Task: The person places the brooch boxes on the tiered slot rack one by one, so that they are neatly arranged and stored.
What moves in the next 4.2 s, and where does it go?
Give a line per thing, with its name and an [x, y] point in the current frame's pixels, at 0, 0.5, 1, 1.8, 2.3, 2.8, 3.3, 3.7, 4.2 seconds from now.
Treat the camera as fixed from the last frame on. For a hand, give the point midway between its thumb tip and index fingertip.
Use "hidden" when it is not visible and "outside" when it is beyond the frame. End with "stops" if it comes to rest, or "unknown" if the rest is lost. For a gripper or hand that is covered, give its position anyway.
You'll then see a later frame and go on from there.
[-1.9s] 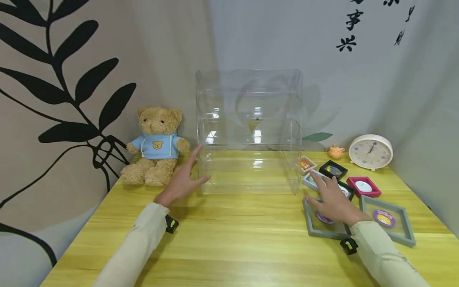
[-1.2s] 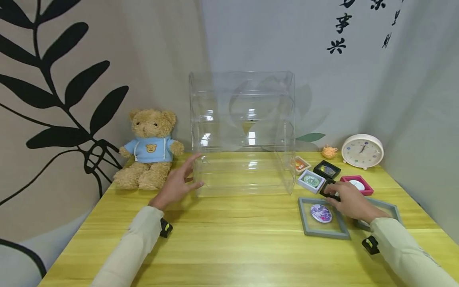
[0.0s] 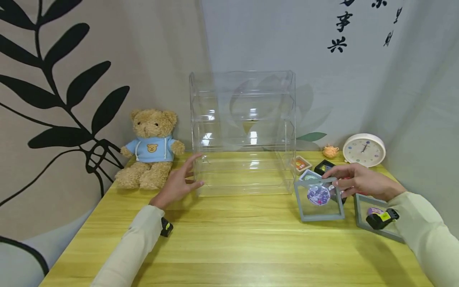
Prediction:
gray frame box with purple-white patterned brooch: [319, 199] [307, 176] [283, 139] [253, 79] [246, 70] [234, 77] [221, 74] [214, 74] [214, 74]
right hand: [322, 181] [314, 161] [292, 125] [262, 66] [251, 59] [243, 67] [231, 62] [235, 73] [282, 117]

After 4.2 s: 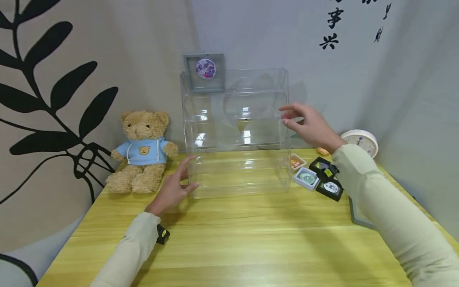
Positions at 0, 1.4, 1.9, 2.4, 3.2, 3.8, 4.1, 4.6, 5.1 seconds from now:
gray frame box with purple-yellow cartoon brooch: [363, 217] [375, 212] [372, 207] [369, 201] [339, 169] [323, 149] [311, 127] [290, 92] hidden
right hand: [276, 116] [380, 199] unknown

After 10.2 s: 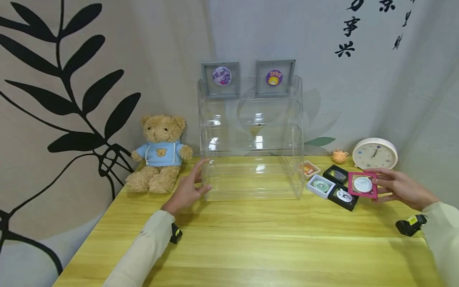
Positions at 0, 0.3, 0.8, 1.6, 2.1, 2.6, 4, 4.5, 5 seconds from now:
pink brooch box: [363, 185] [357, 176] [343, 162] [320, 141] [297, 125] [271, 106] [242, 112] [228, 112] [224, 112]
right hand: [360, 175] [357, 170] [347, 156] [326, 134] [303, 116] [274, 98] [245, 106] [230, 109] [229, 111]

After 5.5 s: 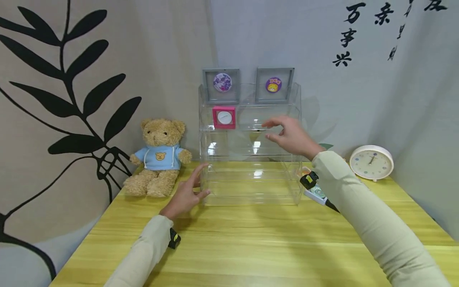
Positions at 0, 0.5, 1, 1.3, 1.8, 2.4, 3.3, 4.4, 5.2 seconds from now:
black box with white brooch: [332, 206] [332, 206] [332, 206] [332, 206] [332, 206] [332, 206] [332, 206] [339, 180] [305, 157]
right hand: [258, 130] [229, 111] [225, 107] [233, 111] [229, 109] [249, 119] [339, 194] [332, 176] [302, 146]

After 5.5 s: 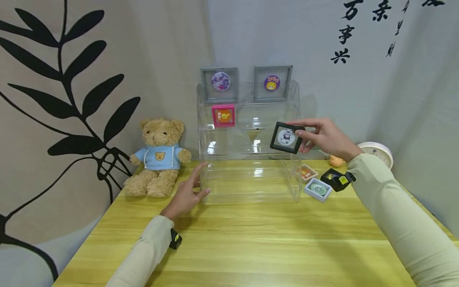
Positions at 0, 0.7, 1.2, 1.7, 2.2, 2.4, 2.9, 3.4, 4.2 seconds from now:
black box with white brooch: [287, 137] [267, 100] [256, 112] [246, 115] stops
white box with green brooch: [318, 190] [318, 190] [318, 190] [318, 190] [318, 190] [318, 190] [318, 190] [320, 188] [324, 176]
right hand: [286, 128] [265, 94] [254, 105] [247, 111] [269, 114] [289, 131] [315, 179] [317, 191] [317, 178]

